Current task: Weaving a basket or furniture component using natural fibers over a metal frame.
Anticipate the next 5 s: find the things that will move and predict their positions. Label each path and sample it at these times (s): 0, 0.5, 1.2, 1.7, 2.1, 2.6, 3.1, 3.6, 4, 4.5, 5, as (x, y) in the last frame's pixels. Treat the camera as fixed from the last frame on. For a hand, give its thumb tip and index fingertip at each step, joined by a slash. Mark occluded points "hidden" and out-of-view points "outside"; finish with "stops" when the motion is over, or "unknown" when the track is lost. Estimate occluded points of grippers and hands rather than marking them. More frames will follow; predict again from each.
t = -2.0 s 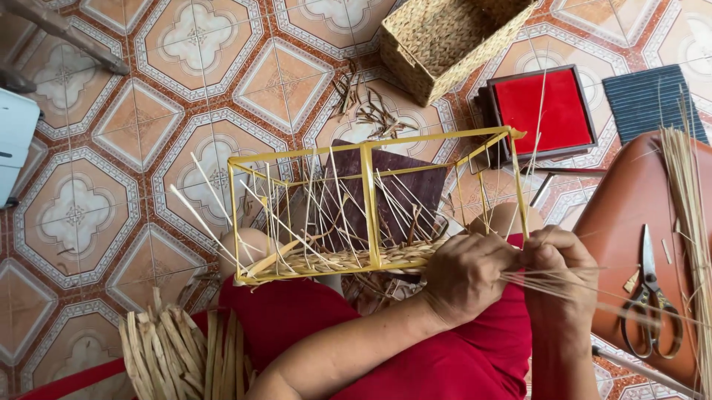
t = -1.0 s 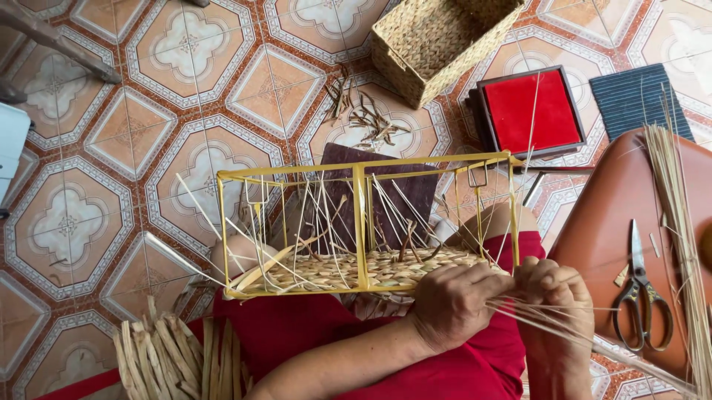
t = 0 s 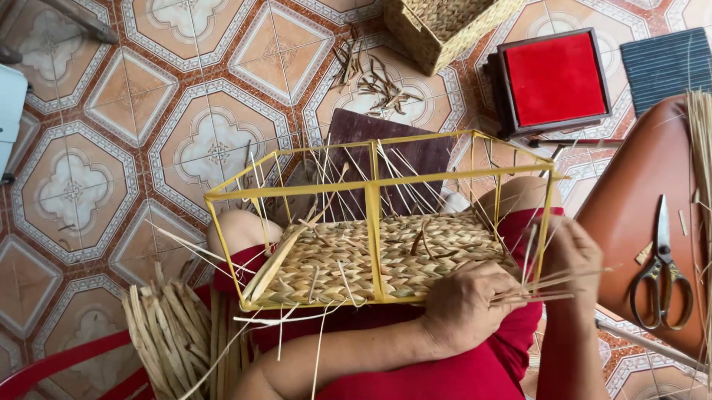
yellow metal basket frame with woven base and thin stakes: (376, 228) (379, 226) (383, 224) (385, 227) (386, 224) stops
right hand: (560, 228)/(548, 229) (468, 216)/(456, 198) (434, 207)/(439, 205) (435, 199)/(440, 194) (440, 202)/(443, 199) (432, 199)/(444, 197) (442, 200)/(447, 199) (435, 206)/(445, 199) (430, 208)/(446, 201) (440, 204)/(446, 200) (432, 183)/(449, 190)

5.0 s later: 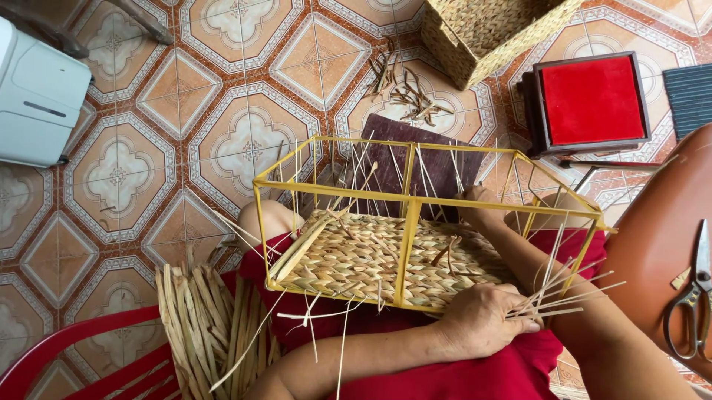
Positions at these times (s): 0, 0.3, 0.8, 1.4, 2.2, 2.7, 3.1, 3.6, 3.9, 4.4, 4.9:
yellow metal basket frame with woven base and thin stakes: (414, 229) (416, 227) (409, 222) (402, 199) (404, 210) (403, 215) (405, 213) (408, 209) (405, 205) (400, 204) (400, 197)
left hand: (538, 330)/(534, 323) (538, 330)/(533, 324) (546, 295)/(540, 291) (553, 227)/(563, 210) (466, 302)/(466, 247) (503, 286)/(505, 278) (503, 288)/(491, 270) (504, 289)/(494, 277) (499, 277)/(497, 260) (507, 255)/(481, 264) (493, 201)/(476, 209)
right hand: (456, 195)/(473, 202) (463, 187)/(466, 189) (472, 207)/(456, 191) (559, 266)/(570, 227) (456, 245)/(457, 255) (516, 290)/(526, 241) (537, 282)/(513, 254) (539, 287)/(535, 275) (534, 276)/(548, 262) (543, 281)/(565, 288) (586, 291)/(582, 280)

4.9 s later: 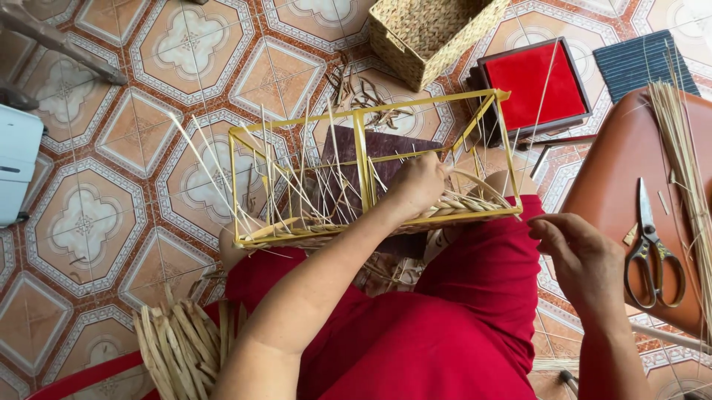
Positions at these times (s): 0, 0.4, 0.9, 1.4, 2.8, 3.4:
left hand: (452, 167)/(439, 179) (467, 172)/(470, 182) (395, 214)/(376, 157) (427, 235)/(415, 215) (335, 240)/(325, 230) (286, 250)/(276, 234)
right hand: (539, 226)/(536, 218) (502, 225)/(502, 204) (478, 222)/(483, 202) (478, 216)/(480, 195) (603, 245)/(605, 233) (462, 223)/(461, 212)

